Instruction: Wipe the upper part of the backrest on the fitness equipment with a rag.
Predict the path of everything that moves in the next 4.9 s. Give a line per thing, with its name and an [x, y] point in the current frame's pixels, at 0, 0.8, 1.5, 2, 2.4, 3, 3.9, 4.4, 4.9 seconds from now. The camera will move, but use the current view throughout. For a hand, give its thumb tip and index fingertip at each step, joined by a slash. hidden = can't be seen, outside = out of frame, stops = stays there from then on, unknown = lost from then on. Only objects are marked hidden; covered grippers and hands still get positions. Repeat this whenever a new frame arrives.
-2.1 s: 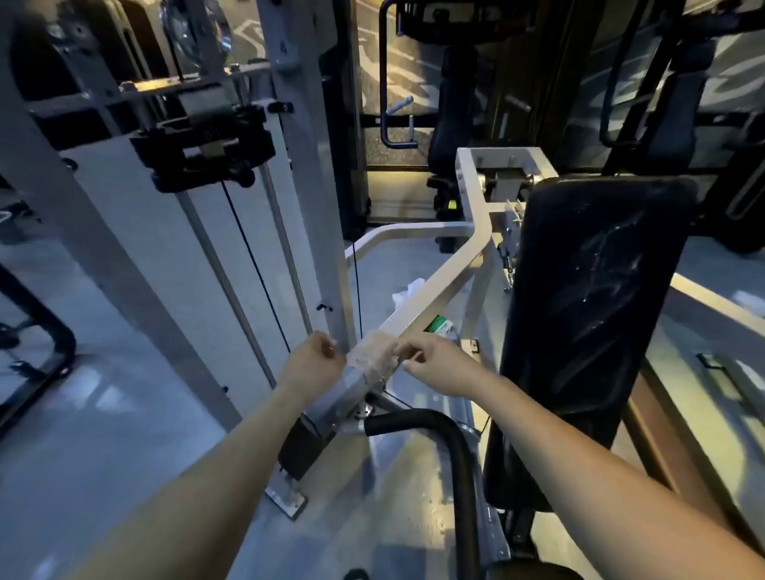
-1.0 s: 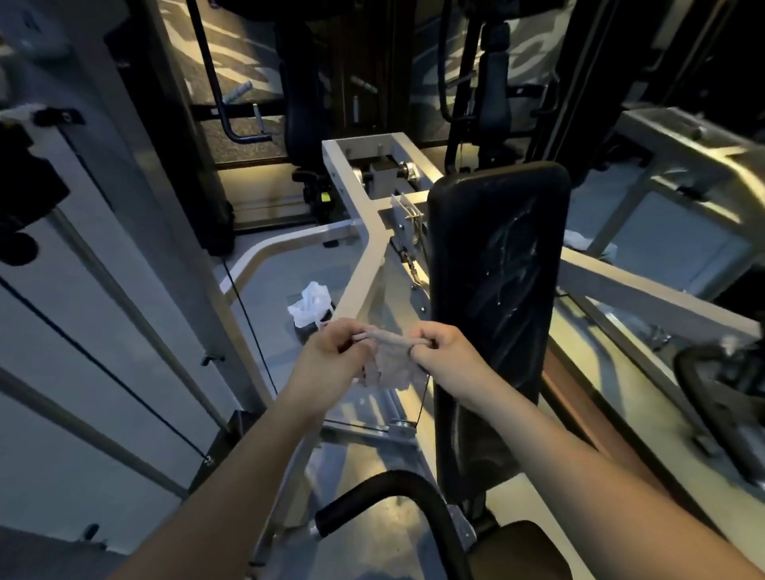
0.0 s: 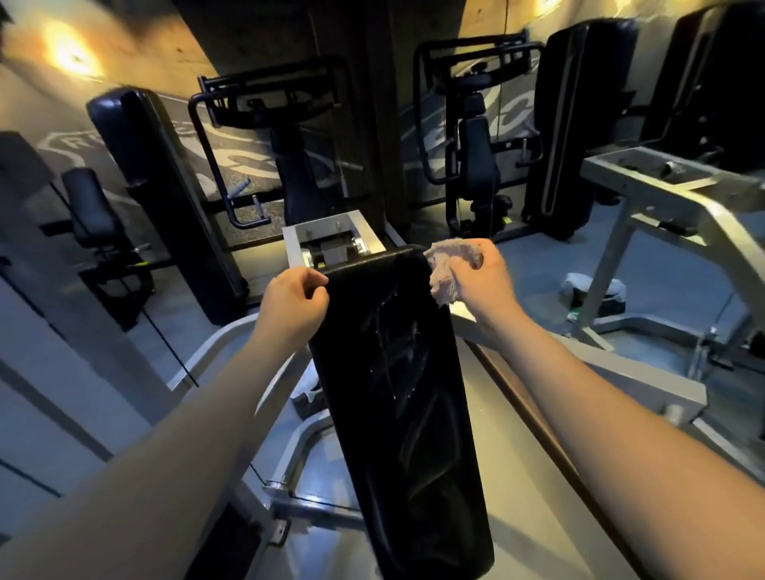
small pale rag: [448, 265] [362, 256] [403, 241] [427, 259] [441, 307] [423, 270] [418, 266] [401, 272] [390, 277]
left hand: [320, 289]/[327, 283] [308, 292]/[316, 278] [309, 290]/[317, 279] [309, 293]/[319, 278] [309, 294]/[319, 278] [306, 299]/[319, 277] [307, 302]/[316, 271] stops
right hand: [456, 267]/[450, 254] [370, 260]/[366, 259] [409, 242]/[403, 252] [433, 244]/[417, 242] [444, 299]/[433, 301] [437, 286]/[435, 257] [433, 276]/[425, 253] [418, 280]/[409, 278] [407, 286]/[396, 283]

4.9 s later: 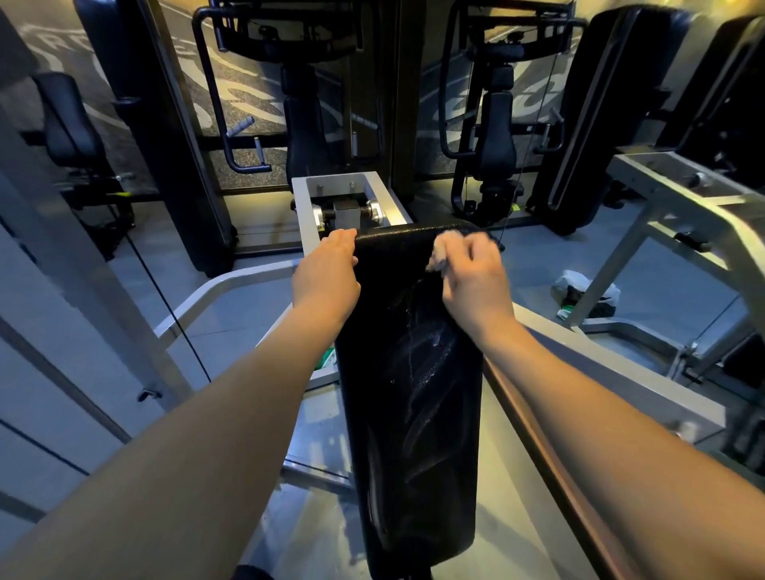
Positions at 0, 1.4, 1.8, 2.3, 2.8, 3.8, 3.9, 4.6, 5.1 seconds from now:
small pale rag: [438, 254] [386, 296] [410, 226] [345, 233] [328, 242] [458, 212] [389, 231] [349, 241] [330, 249]
left hand: [344, 267]/[354, 232] [343, 256]/[352, 224] [340, 262]/[353, 226] [343, 276]/[340, 273] [342, 277]/[340, 279] [341, 279]/[342, 283] [340, 278]/[342, 280] [303, 322]/[311, 293] [291, 302]/[292, 279]
right hand: [455, 266]/[444, 261] [405, 303]/[391, 298] [417, 243]/[413, 222] [359, 236]/[350, 235] [339, 259]/[330, 241] [469, 229]/[455, 215] [410, 241]/[394, 223] [369, 270]/[347, 248] [356, 263]/[332, 251]

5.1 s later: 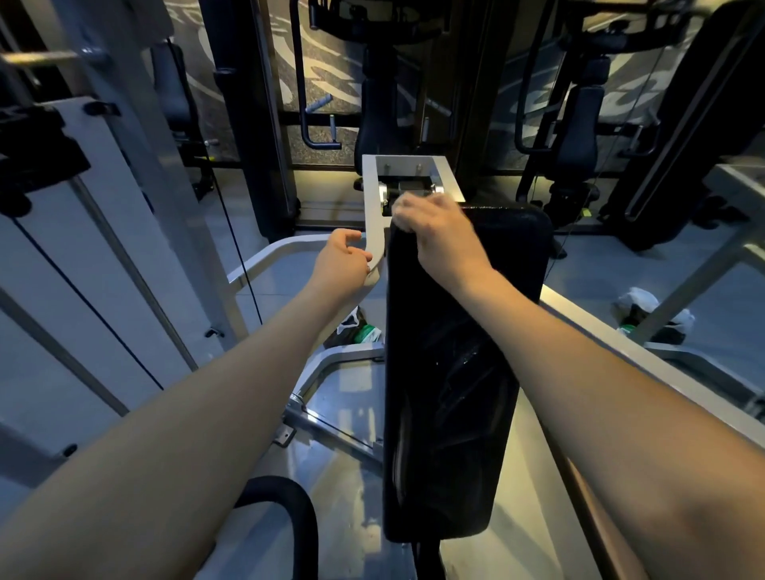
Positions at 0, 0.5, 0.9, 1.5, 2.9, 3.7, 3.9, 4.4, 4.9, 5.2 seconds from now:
small pale rag: [400, 213] [393, 264] [395, 256] [439, 196] [391, 212] [385, 241] [385, 289] [387, 241] [393, 270] [369, 269]
left hand: [358, 257]/[361, 237] [375, 272]/[377, 254] [407, 267]/[396, 234] [426, 199]/[442, 190] [400, 231]/[392, 214] [389, 260]/[381, 236] [381, 302]/[385, 282] [385, 266]/[390, 248] [389, 288]/[396, 281] [365, 275]/[368, 273]
right hand: [423, 230]/[402, 215] [403, 257]/[406, 247] [420, 245]/[401, 236] [457, 203]/[459, 202] [458, 205]/[461, 200] [419, 227]/[428, 197] stops

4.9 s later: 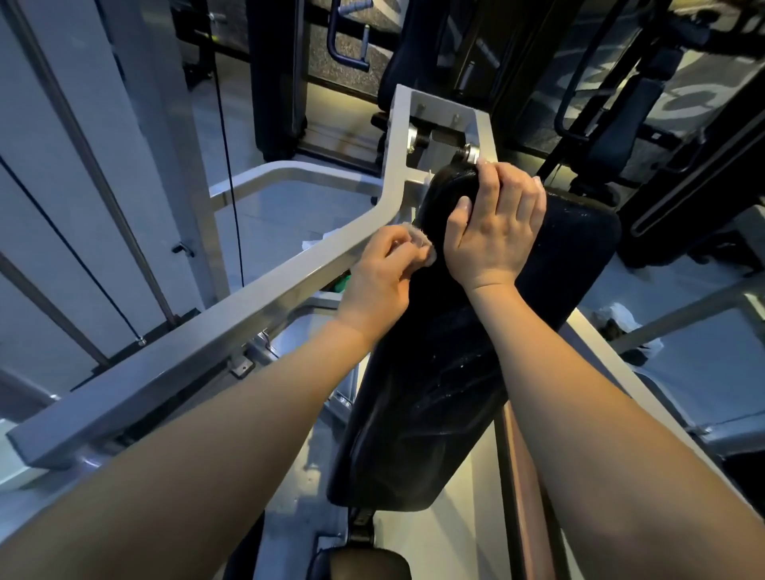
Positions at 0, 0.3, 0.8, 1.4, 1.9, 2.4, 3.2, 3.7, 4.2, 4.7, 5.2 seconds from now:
small pale rag: [420, 245] [391, 236] [389, 292] [385, 276] [387, 293] [381, 319] [403, 280] [360, 299] [483, 358] [551, 322] [561, 222]
left hand: [408, 265]/[419, 259] [384, 243]/[390, 241] [376, 297]/[380, 302] [380, 278]/[387, 278] [381, 287]/[383, 291] [364, 331]/[375, 328] [389, 284]/[398, 283] [360, 287]/[362, 284] [476, 360]/[488, 361] [491, 274]/[482, 288] [458, 239]/[484, 175]
right hand: [469, 199]/[492, 162] [469, 199]/[494, 159] [468, 199]/[492, 161] [467, 201]/[491, 163] [467, 201]/[490, 161] [467, 200]/[492, 162] [467, 201]/[490, 163] [466, 231]/[495, 190] [454, 378]/[472, 351] [581, 321]/[566, 334] [541, 238]/[565, 223]

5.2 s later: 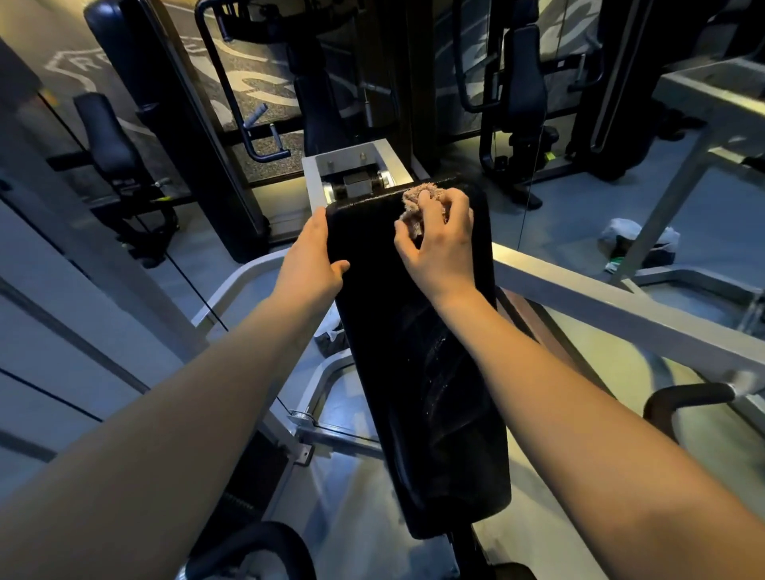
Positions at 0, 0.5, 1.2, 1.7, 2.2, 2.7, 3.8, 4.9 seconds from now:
small pale rag: [418, 206] [350, 197] [342, 202] [443, 184] [444, 189] [453, 203] [424, 213] [346, 238]
left hand: [348, 261]/[338, 206] [342, 260]/[325, 203] [339, 262]/[329, 208] [330, 265]/[327, 210] [338, 262]/[322, 204] [328, 271]/[315, 204] [312, 284]/[318, 206] [323, 354]/[327, 332]
right hand: [410, 226]/[424, 204] [366, 206]/[353, 198] [364, 215]/[351, 209] [442, 204]/[446, 192] [449, 208]/[448, 195] [463, 224]/[457, 207] [437, 236]/[424, 220] [374, 262]/[355, 247]

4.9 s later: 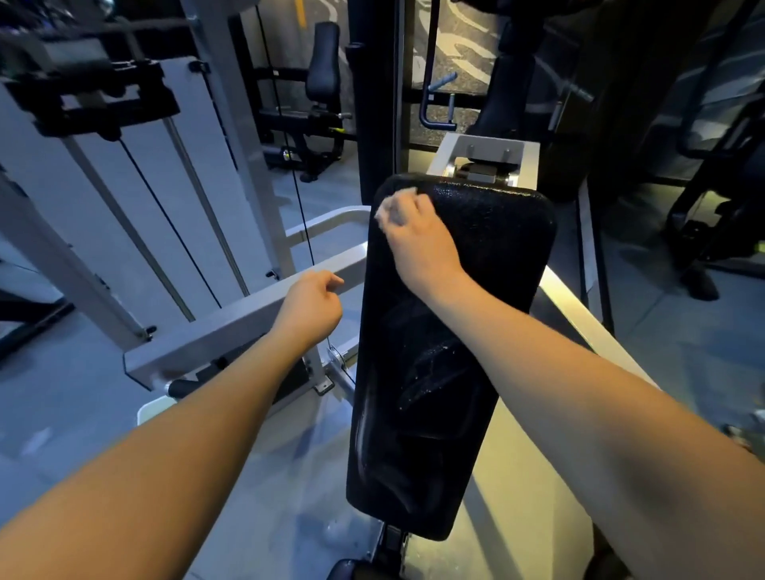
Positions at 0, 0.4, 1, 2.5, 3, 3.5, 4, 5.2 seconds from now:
small pale rag: [392, 206] [443, 210] [570, 204] [525, 331] [513, 371] [508, 378] [511, 368] [508, 303]
left hand: [323, 292]/[340, 279] [360, 265]/[372, 245] [502, 258]/[494, 180] [495, 260]/[492, 186] [492, 259]/[491, 185] [492, 259]/[492, 185] [494, 260]/[492, 186] [433, 267]/[442, 216]
right hand: [406, 239]/[399, 218] [458, 235]/[451, 229] [581, 210]/[570, 185] [537, 334]/[517, 325] [524, 373]/[515, 352] [516, 389]/[510, 372] [523, 378]/[514, 354] [506, 333]/[505, 302]

